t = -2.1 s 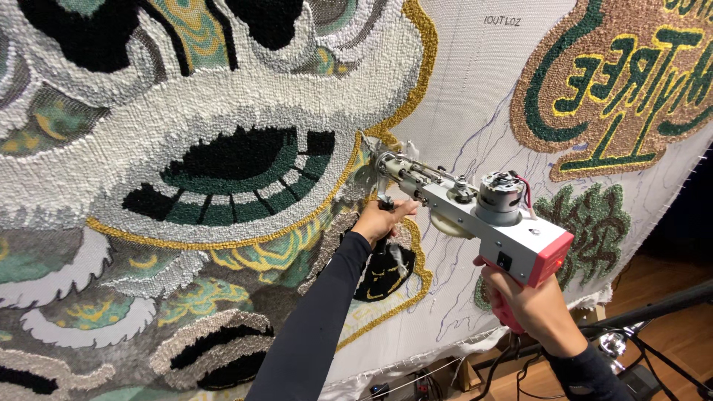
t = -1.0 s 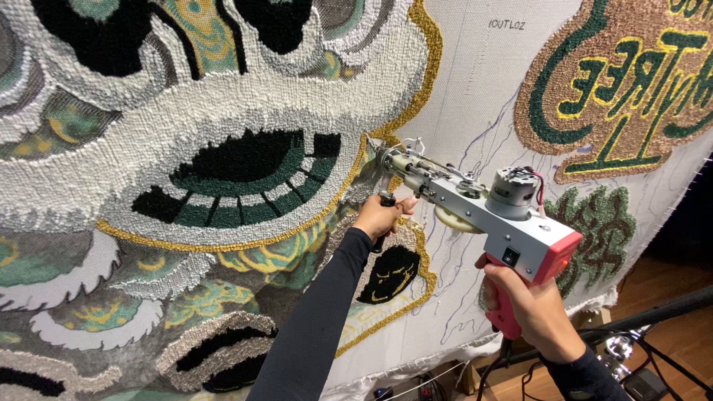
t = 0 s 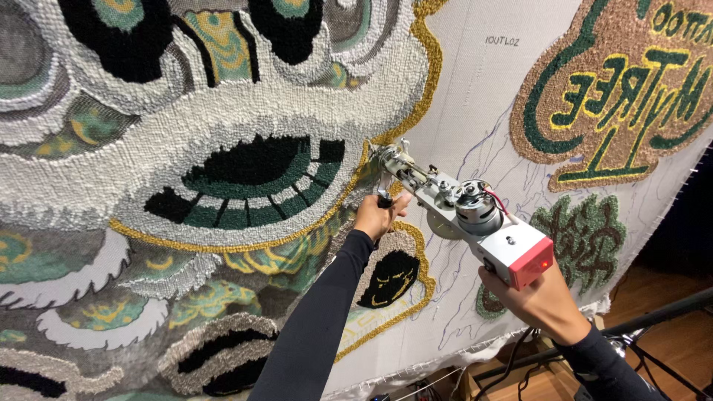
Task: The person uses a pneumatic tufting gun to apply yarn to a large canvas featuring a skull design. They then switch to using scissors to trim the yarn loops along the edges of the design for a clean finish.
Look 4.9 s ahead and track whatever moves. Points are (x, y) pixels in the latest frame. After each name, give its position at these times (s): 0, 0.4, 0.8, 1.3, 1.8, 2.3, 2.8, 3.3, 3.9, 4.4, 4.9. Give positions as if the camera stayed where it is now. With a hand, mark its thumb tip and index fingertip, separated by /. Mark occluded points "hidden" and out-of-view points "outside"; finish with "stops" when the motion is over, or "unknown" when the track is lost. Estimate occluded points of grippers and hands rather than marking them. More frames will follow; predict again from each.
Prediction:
silver tufting gun with pink handle: (468, 217) (466, 216) (468, 216) (465, 215) (465, 214) (466, 213) (469, 213) (479, 218) (549, 263) (570, 276) (554, 275)
left hand: (409, 199)/(399, 209) (408, 197)/(400, 206) (408, 197)/(396, 212) (407, 197)/(397, 209) (404, 195)/(395, 205) (404, 193)/(392, 210) (403, 192)/(395, 202) (406, 196)/(397, 208) (450, 237)/(428, 233) (395, 204)/(393, 162) (436, 243)/(415, 220)
right hand: (486, 276)/(489, 255) (482, 276)/(486, 258) (484, 274)/(487, 256) (482, 271)/(487, 250) (483, 272)/(487, 241) (484, 269)/(489, 253) (486, 271)/(491, 246) (496, 277)/(500, 256) (570, 332)/(540, 291) (589, 342)/(548, 304) (604, 329)/(533, 307)

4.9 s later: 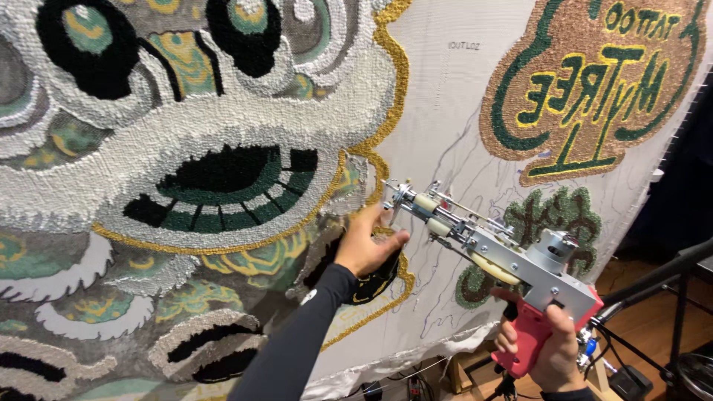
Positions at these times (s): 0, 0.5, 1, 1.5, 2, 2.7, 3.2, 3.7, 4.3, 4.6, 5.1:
silver tufting gun with pink handle: (513, 262) (487, 263) (478, 273) (463, 273) (501, 318) (580, 400) (590, 387) (588, 371) (580, 362) (572, 352) (576, 358)
left hand: (403, 236)/(386, 215) (405, 266)/(398, 289) (401, 277)/(394, 295) (402, 280)/(389, 301) (447, 298)/(429, 302) (531, 335)/(533, 318) (567, 334)/(575, 323) (558, 340)/(564, 324) (559, 345)/(560, 326) (545, 349)/(546, 334) (539, 348)/(540, 332)
right hand: (554, 309)/(496, 293) (543, 280)/(531, 267) (540, 279)/(527, 264) (522, 272)/(557, 230) (522, 339)/(507, 293) outside (573, 397)/outside (574, 384)/(601, 387) (561, 370)/(580, 380) (557, 365)/(584, 368) (558, 371)/(586, 383)

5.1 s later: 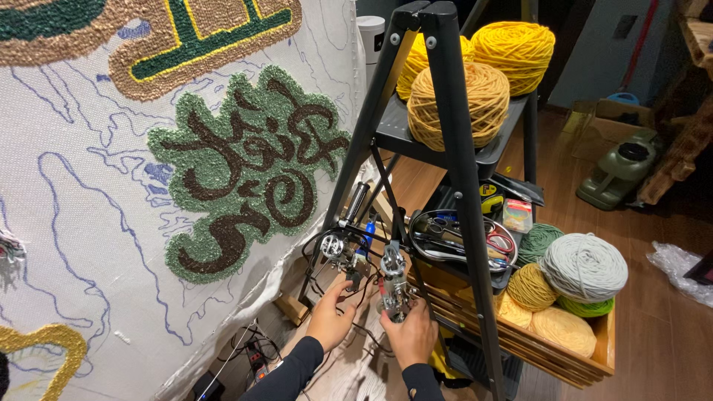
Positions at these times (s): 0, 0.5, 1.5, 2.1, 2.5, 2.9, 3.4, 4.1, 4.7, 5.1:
silver tufting gun with pink handle: (394, 287) (395, 288) (370, 320) stops
small metal scissors: hidden hidden hidden hidden hidden hidden (190, 275) outside outside outside
left hand: (353, 306)/(350, 281) (358, 304)/(357, 285) (371, 281)/(371, 270) (218, 352)/(218, 338) (192, 361)/(192, 347) outside/(86, 393) outside unknown
right hand: (383, 314)/(412, 306) (378, 305)/(409, 304) (502, 232)/(504, 229) (427, 259)/(430, 249) (429, 266)/(435, 251) (531, 215)/(528, 215) (189, 244)/(184, 228) outside outside outside

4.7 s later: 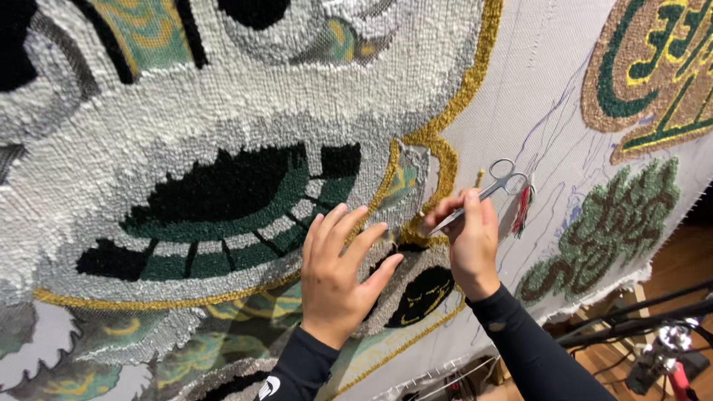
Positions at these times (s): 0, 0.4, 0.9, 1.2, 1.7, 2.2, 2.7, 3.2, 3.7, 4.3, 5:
small metal scissors: (481, 196) (429, 212) (436, 226) (455, 209) (475, 210) (450, 221) (445, 219) (437, 218) (437, 215) (443, 210) (440, 216)
left hand: (395, 258)/(379, 226) (369, 258)/(357, 220) (365, 264)/(354, 216) (371, 264)/(357, 215) (384, 241)/(371, 205) (388, 231)/(380, 194) (389, 228)/(380, 193) (387, 229)/(382, 194) (388, 229)/(381, 193) (390, 234)/(376, 196) (389, 235)/(375, 197)
right hand: (472, 196)/(457, 205) (401, 224)/(407, 225) (410, 251)/(409, 237) (441, 227)/(423, 237) (445, 215)/(437, 209) (415, 222)/(410, 210) (412, 218)/(407, 208) (403, 216)/(401, 205) stops

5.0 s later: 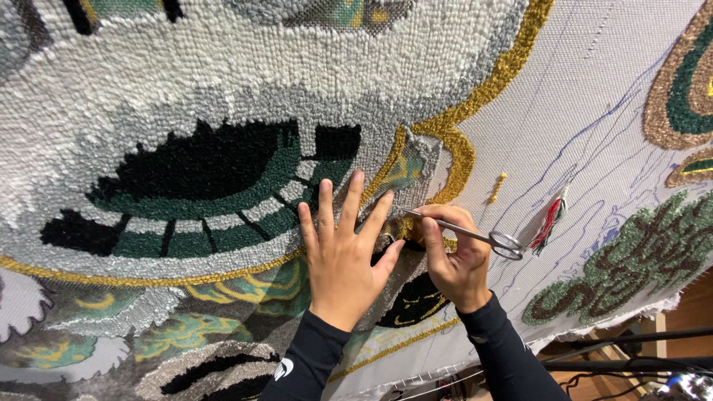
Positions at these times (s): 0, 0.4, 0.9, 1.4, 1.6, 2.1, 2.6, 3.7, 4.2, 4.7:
small metal scissors: (468, 233) (453, 233) (453, 233) (465, 238) (461, 240) (460, 235) (450, 236) (455, 238) (467, 236) (456, 233)

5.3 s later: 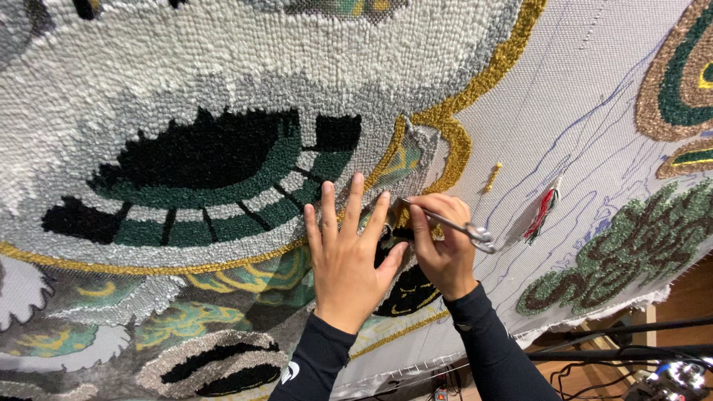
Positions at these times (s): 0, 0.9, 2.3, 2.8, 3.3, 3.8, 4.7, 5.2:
small metal scissors: (451, 224) (458, 229) (456, 233) (460, 235) (459, 235) (462, 235) (460, 233) (453, 229)

